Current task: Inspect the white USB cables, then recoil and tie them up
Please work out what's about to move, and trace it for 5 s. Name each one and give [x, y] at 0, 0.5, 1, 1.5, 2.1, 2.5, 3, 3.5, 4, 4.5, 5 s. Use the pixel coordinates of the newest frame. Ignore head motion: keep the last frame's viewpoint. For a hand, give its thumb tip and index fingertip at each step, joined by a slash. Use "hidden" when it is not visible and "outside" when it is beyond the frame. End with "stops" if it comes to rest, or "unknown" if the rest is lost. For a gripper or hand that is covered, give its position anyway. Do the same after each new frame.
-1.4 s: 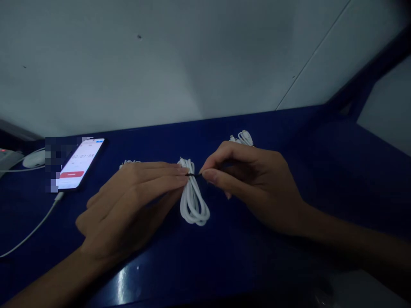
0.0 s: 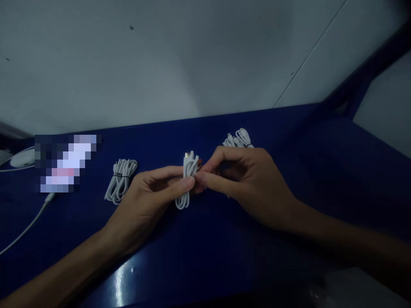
coiled white USB cable with black tie: [187, 180] [189, 178] [190, 183] [194, 185] [197, 183] [195, 180] [195, 183] [196, 184] [196, 183] [193, 174] [189, 177]
left hand: [194, 177]/[202, 171] [189, 175]/[196, 170] [191, 175]/[197, 172] [193, 179]/[188, 162] [196, 179]/[202, 160] [197, 174]/[206, 168] [195, 177]/[203, 165] [201, 182]/[207, 183] [204, 185]/[206, 181] [200, 181]/[197, 172] [199, 184]/[192, 174]
right hand: [192, 181]/[200, 180] [190, 182]/[198, 181] [196, 187]/[203, 182] [198, 195]/[191, 170] [189, 192]/[199, 183] [186, 184]/[201, 183] [194, 166]/[191, 169] [195, 168]/[195, 171] [195, 168]/[192, 170] [197, 167]/[194, 168] [197, 163]/[195, 167]

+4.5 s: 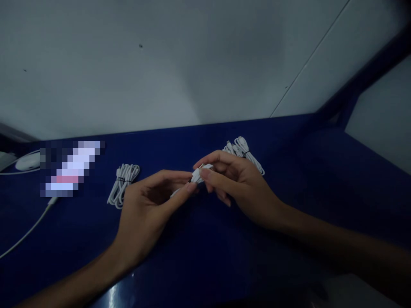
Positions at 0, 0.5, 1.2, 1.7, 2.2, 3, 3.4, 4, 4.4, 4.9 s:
coiled white USB cable with black tie: [194, 180] [190, 182] [197, 182] [201, 178] [195, 172] [196, 175] [197, 175] [197, 177] [198, 175] [199, 172]
left hand: [200, 186]/[197, 178] [199, 188]/[193, 179] [200, 184]/[206, 185] [207, 194]/[211, 207] [202, 187]/[205, 191] [212, 201]/[207, 193] [214, 204]/[210, 195] [212, 207]/[212, 195] [214, 206]/[213, 198] [204, 188]/[214, 194]
right hand: [198, 173]/[195, 174] [197, 169]/[196, 173] [196, 170]/[199, 173] [196, 170]/[204, 174] [200, 171]/[200, 164] [206, 172]/[204, 177] [208, 173]/[205, 176] [208, 176]/[203, 178] [206, 176]/[205, 176] [203, 161]/[193, 159]

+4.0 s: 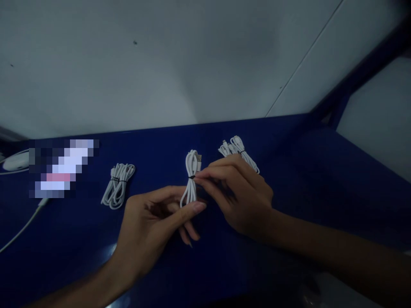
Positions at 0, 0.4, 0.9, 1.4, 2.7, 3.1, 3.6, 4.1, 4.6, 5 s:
left hand: [207, 208]/[206, 196] [209, 206]/[207, 199] [199, 189]/[209, 194] [184, 184]/[199, 203] [188, 184]/[196, 214] [188, 189]/[199, 220] [186, 187]/[185, 230] [188, 191]/[201, 225] [182, 194]/[172, 227] [177, 175]/[206, 207]
right hand: [202, 177]/[197, 180] [201, 177]/[199, 177] [197, 162]/[188, 160] [192, 167]/[185, 168] [185, 185]/[186, 186] [186, 192]/[186, 189] [189, 191]/[175, 178] [189, 189]/[178, 186] [194, 178]/[172, 175] [189, 185]/[183, 188]

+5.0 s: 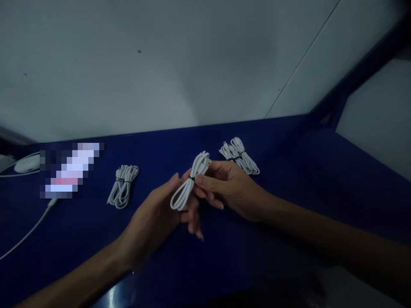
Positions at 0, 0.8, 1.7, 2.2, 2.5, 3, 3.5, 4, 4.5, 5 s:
left hand: [181, 172]/[209, 201] [191, 182]/[199, 207] [187, 179]/[196, 207] [192, 181]/[212, 208] [194, 182]/[205, 201] [199, 193]/[201, 209] [194, 196]/[196, 188] [190, 192]/[194, 179] [192, 194]/[197, 183] [191, 195]/[197, 186]
right hand: [192, 181]/[187, 184] [189, 188]/[184, 189] [190, 186]/[179, 184] [197, 170]/[182, 177] [194, 177]/[198, 182] [193, 183]/[198, 185] [193, 184]/[201, 186] [189, 183]/[205, 187] stops

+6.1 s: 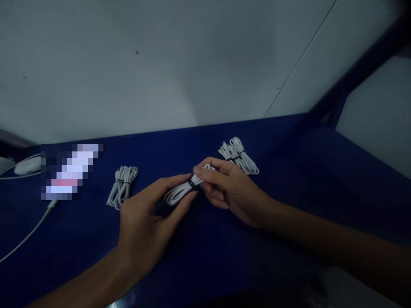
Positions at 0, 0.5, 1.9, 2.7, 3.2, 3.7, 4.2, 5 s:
coiled white USB cable with black tie: [189, 186] [192, 177] [199, 179] [183, 180] [142, 178] [109, 198] [116, 193] [111, 197]
left hand: [192, 195]/[192, 178] [186, 181]/[199, 187] [201, 191]/[204, 187] [191, 185]/[199, 194] [207, 256]/[224, 253] [194, 293]/[215, 290] [197, 287]/[216, 288] [198, 287]/[216, 284]
right hand: [190, 172]/[200, 179] [200, 155]/[192, 165] [193, 168]/[208, 176] [189, 173]/[187, 173] [135, 157]/[155, 162] [103, 181]/[127, 171] [135, 182]/[126, 185] [128, 193]/[123, 191]

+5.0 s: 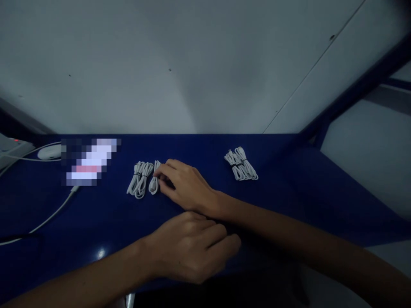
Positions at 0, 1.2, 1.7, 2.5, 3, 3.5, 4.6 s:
coiled white USB cable with black tie: [155, 178] [153, 175] [153, 175] [164, 162] [210, 185] [224, 185] [248, 162]
left hand: [225, 244]/[235, 246] [225, 242]/[236, 246] [228, 242]/[239, 242] [165, 170]/[156, 176] [194, 183]/[197, 187] [212, 196]/[216, 197] [180, 159]/[172, 161]
right hand: [160, 179]/[154, 177] [167, 177]/[157, 172] [241, 153]/[246, 153] [235, 154]/[241, 153] [216, 179]/[209, 172] [221, 185]/[218, 190] [242, 161]/[244, 150]

